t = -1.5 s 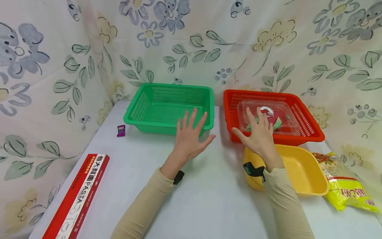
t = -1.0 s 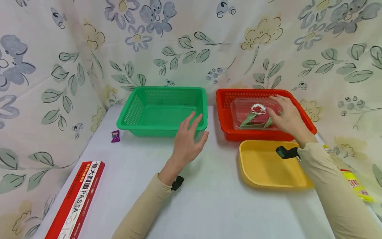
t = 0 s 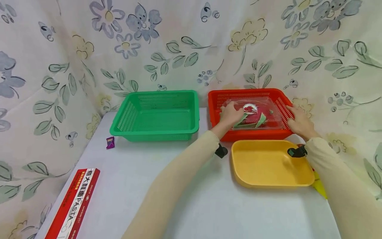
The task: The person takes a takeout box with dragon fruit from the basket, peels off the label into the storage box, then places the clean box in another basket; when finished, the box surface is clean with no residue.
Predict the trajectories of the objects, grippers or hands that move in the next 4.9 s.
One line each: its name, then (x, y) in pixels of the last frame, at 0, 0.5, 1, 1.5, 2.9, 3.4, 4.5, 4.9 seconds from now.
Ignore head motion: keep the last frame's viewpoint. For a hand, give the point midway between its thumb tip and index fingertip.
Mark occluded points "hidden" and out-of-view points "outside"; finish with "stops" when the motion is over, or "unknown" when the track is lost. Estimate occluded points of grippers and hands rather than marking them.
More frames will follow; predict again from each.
clear plastic takeout box with dragon fruit: (252, 114) (254, 114) (257, 114) (253, 113) (221, 121) (201, 149) (191, 168) (189, 168)
round red and white sticker label: (250, 108) (250, 108) (255, 108) (253, 108) (217, 112) (199, 140) (188, 160) (187, 160)
left hand: (240, 106) (236, 111) (240, 110) (240, 106) (191, 118) (169, 145) (162, 166) (162, 165)
right hand: (290, 111) (290, 112) (290, 112) (291, 110) (285, 112) (287, 112) (276, 107) (235, 128)

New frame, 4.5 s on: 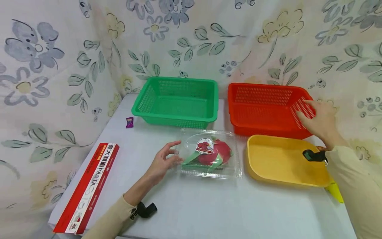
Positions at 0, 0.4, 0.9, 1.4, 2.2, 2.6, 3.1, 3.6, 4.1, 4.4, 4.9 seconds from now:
left hand: (179, 149) (179, 148) (179, 148) (182, 143) (187, 148) stops
right hand: (300, 105) (255, 121) (226, 142) (222, 144) (215, 140) (214, 142) (208, 148) (209, 147) (210, 148) (211, 149) (216, 143)

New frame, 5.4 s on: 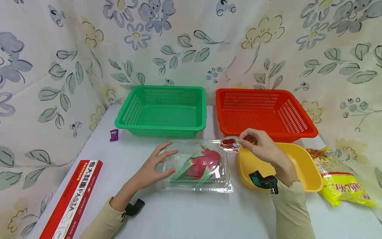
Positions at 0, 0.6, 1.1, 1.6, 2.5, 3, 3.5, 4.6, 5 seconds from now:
round red and white sticker label: (230, 144) (250, 144) (250, 148) (256, 153) (259, 160) (256, 162) (257, 161) hidden hidden
right hand: (239, 143) (260, 143) (260, 146) (264, 151) (267, 158) (264, 161) (264, 161) (222, 148) (222, 147)

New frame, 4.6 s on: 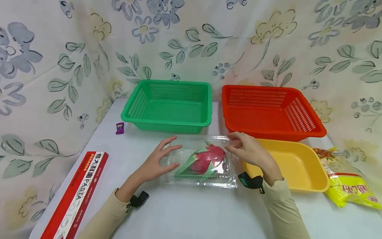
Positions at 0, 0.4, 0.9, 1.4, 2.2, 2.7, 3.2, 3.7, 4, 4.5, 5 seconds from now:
clear plastic takeout box with dragon fruit: (200, 161) (200, 161) (200, 161) (200, 161) (200, 161) (196, 161) (194, 160) (184, 150) (175, 135) (165, 96) (170, 99)
left hand: (180, 156) (179, 155) (167, 137) (143, 108) (135, 112) stops
right hand: (227, 144) (227, 143) (226, 144) (226, 146) (225, 146) (220, 142) (220, 141) (215, 132) (209, 118) (198, 85) (196, 85)

